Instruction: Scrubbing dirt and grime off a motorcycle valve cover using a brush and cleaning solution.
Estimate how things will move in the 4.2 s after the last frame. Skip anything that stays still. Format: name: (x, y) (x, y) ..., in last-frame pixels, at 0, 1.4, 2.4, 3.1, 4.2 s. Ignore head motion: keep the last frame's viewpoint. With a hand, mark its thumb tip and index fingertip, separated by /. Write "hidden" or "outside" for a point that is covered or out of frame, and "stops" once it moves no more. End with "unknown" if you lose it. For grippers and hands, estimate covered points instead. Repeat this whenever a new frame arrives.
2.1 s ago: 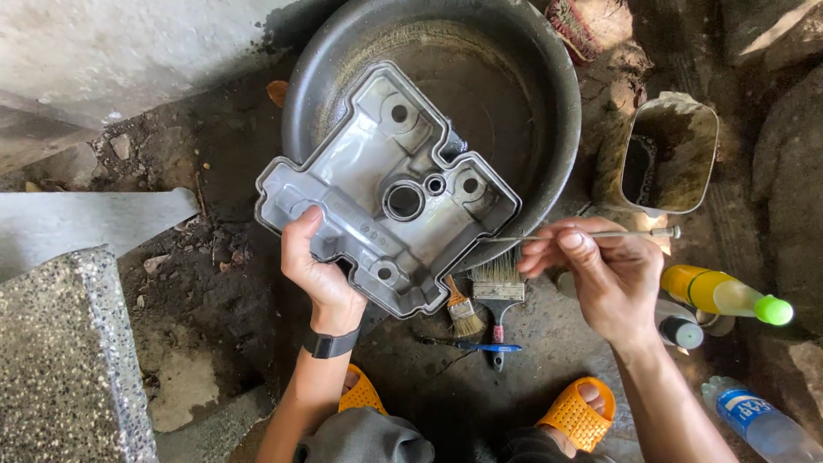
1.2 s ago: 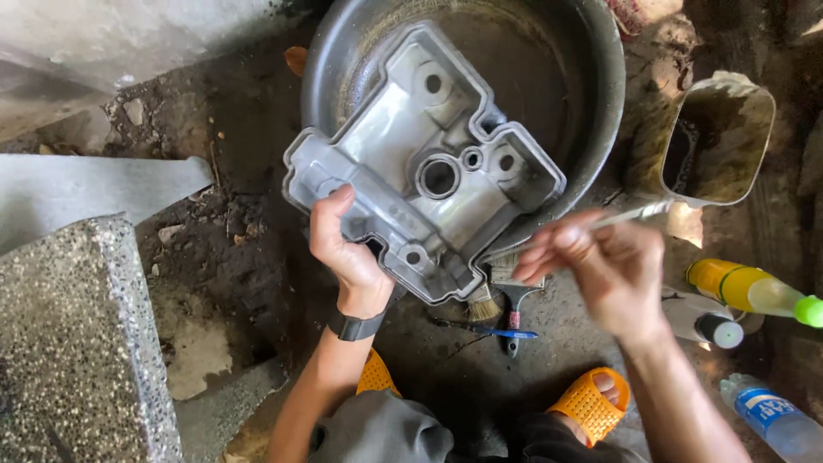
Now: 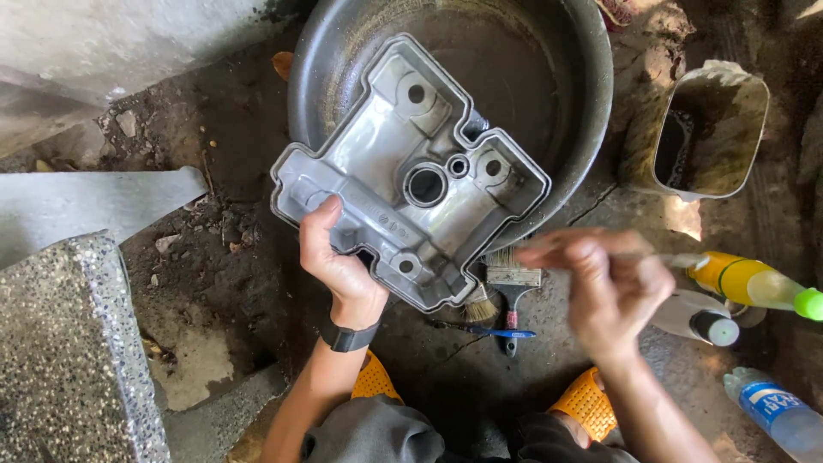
silver motorcycle valve cover: (408, 179) (406, 175) (389, 186) (395, 186) (399, 184)
thin metal scraping rod: (615, 256) (578, 267) (664, 248) (662, 246) (646, 226)
left hand: (323, 204)/(339, 190) (324, 204)/(338, 182) (307, 213)/(316, 190) (313, 213)/(324, 193) (319, 212)/(328, 192)
right hand: (576, 247)/(558, 252) (553, 259)/(537, 262) (660, 237)/(638, 222) (638, 224)/(619, 217) (613, 226)/(615, 232)

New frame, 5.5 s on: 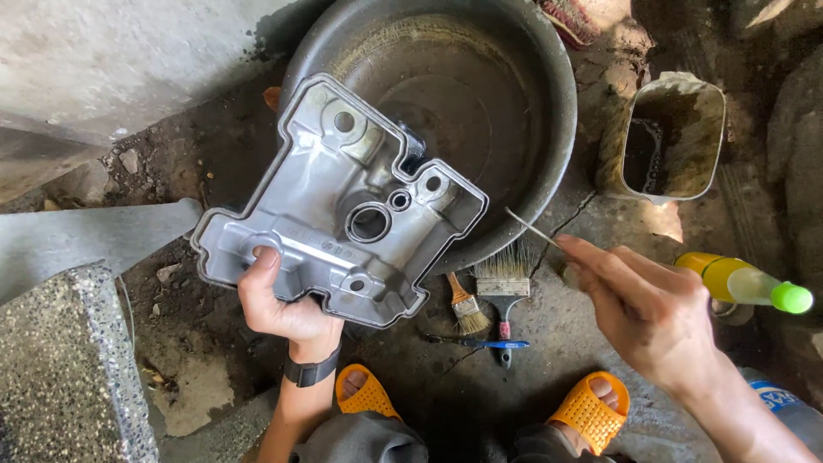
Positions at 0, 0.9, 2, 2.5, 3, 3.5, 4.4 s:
silver motorcycle valve cover: (339, 210) (362, 215) (368, 213) (371, 219) (363, 214) (354, 209) (360, 215)
thin metal scraping rod: (550, 240) (508, 238) (502, 245) (500, 255) (494, 259) (487, 263) (507, 262)
left hand: (261, 261)/(272, 248) (346, 280)/(333, 269) (353, 273)/(320, 276) (354, 277)/(321, 279) (349, 260)/(307, 271) (282, 257)/(290, 250) (288, 265)/(297, 258)
right hand: (582, 269)/(572, 237) (550, 266)/(525, 243) (524, 276)/(510, 256) (517, 284)/(504, 268) (511, 290)/(506, 272) (509, 301)/(498, 270) (527, 298)/(518, 269)

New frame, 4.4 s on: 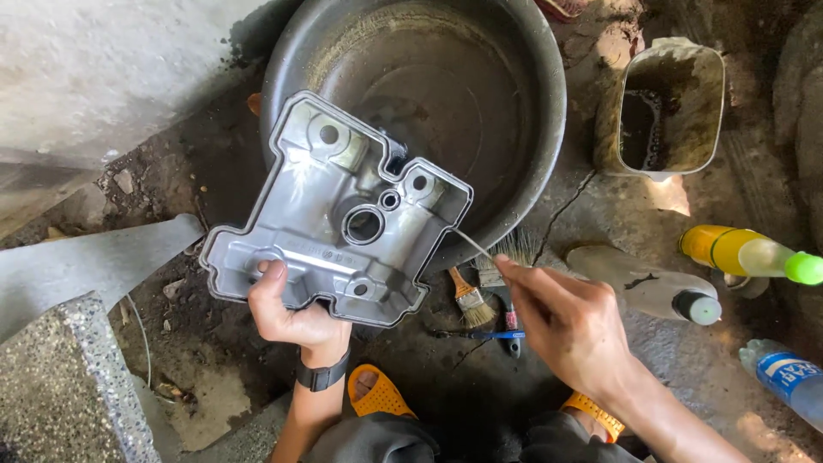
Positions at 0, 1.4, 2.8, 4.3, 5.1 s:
silver motorcycle valve cover: (339, 216) (340, 213) (350, 202) (381, 231) (388, 233)
thin metal scraping rod: (487, 255) (482, 245) (443, 282) (542, 205) (501, 218)
left hand: (270, 274)/(278, 266) (274, 271)/(285, 260) (311, 266)/(311, 255) (300, 245)/(311, 233) (310, 229)/(318, 218)
right hand: (511, 289)/(499, 261) (526, 260)/(502, 235) (478, 312)/(459, 279) (538, 224)/(532, 211) (512, 227)/(491, 228)

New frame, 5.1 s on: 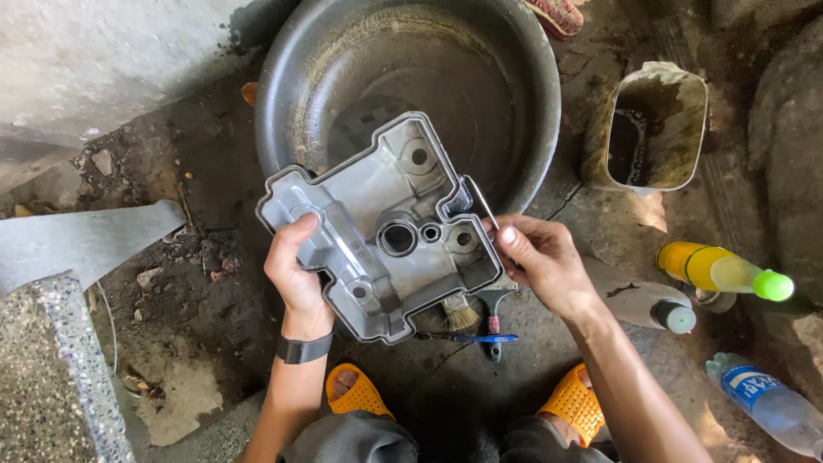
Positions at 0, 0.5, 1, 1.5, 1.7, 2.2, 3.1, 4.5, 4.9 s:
silver motorcycle valve cover: (381, 229) (328, 194) (365, 210) (354, 187) (344, 181) (352, 186) (352, 192) (341, 199) (346, 199)
thin metal scraping rod: (492, 220) (494, 245) (485, 227) (491, 223) (492, 220) (492, 235) (492, 224) (486, 243) (487, 241)
left hand: (302, 221)/(311, 211) (252, 167)/(280, 152) (309, 184)/(327, 184) (291, 171)/(301, 187) (275, 180)/(291, 175) (297, 217)/(297, 205) (339, 239)/(297, 230) (262, 227)/(275, 205) (279, 243)/(288, 231)
right hand: (503, 229)/(481, 230) (522, 273)/(506, 248) (521, 271)/(498, 231) (528, 264)/(509, 228) (527, 263)/(507, 227) (514, 264)/(494, 245) (522, 249)/(505, 234) (520, 270)/(501, 246) (516, 272)/(494, 245)

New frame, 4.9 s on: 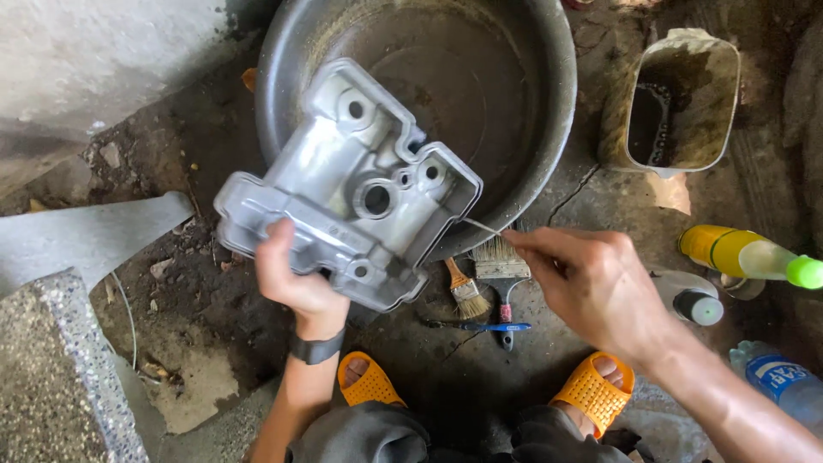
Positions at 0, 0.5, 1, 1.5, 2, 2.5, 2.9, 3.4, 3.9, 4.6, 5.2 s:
silver motorcycle valve cover: (351, 192) (342, 186) (346, 188) (355, 193) (357, 196) (356, 203) (370, 215) (375, 214) (399, 220) (344, 206) (336, 199)
thin metal scraping rod: (496, 233) (473, 216) (493, 206) (511, 221) (514, 227) (512, 230) (501, 256) (515, 250) (453, 285) (508, 240) (482, 226)
left hand: (284, 238)/(293, 225) (294, 247)/(302, 242) (287, 237)/(294, 230) (280, 227)/(293, 203) (279, 225)/(292, 201) (280, 224)/(292, 209) (293, 216)/(306, 210) (295, 228)/(306, 221) (328, 220)/(339, 221) (262, 251)/(274, 229) (267, 261)/(270, 243)
right hand: (527, 265)/(503, 237) (493, 240)/(485, 220) (519, 225)/(504, 209) (540, 236)/(530, 223) (562, 249)/(527, 229) (562, 233)/(531, 225) (562, 273)/(516, 246) (561, 259)/(532, 239) (505, 289)/(480, 277) (533, 259)/(528, 245) (505, 256)/(494, 235)

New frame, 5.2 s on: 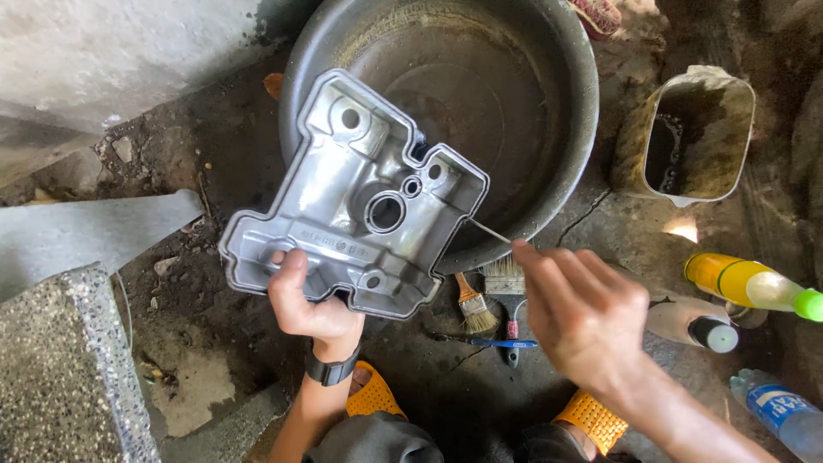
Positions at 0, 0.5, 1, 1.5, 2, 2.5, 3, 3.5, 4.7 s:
silver motorcycle valve cover: (358, 203) (381, 203) (359, 198) stops
thin metal scraping rod: (508, 240) (505, 233) (488, 241) (487, 246) (490, 237) (481, 245) (494, 240) (484, 248) (496, 238)
left hand: (286, 261)/(290, 243) (353, 268)/(334, 266) (335, 257)/(309, 258) (339, 256)/(314, 259) (336, 259)/(309, 262) (348, 256)/(310, 262) (364, 253)/(304, 260) (344, 253)/(307, 256) (344, 258)/(311, 259)
right hand: (528, 272)/(520, 251) (523, 248)/(519, 234) (521, 274)/(498, 250) (520, 293)/(493, 260) (511, 264)/(501, 250) (515, 272)/(496, 249) (532, 267)/(510, 242) (516, 275)/(505, 250) (521, 273)/(506, 244)

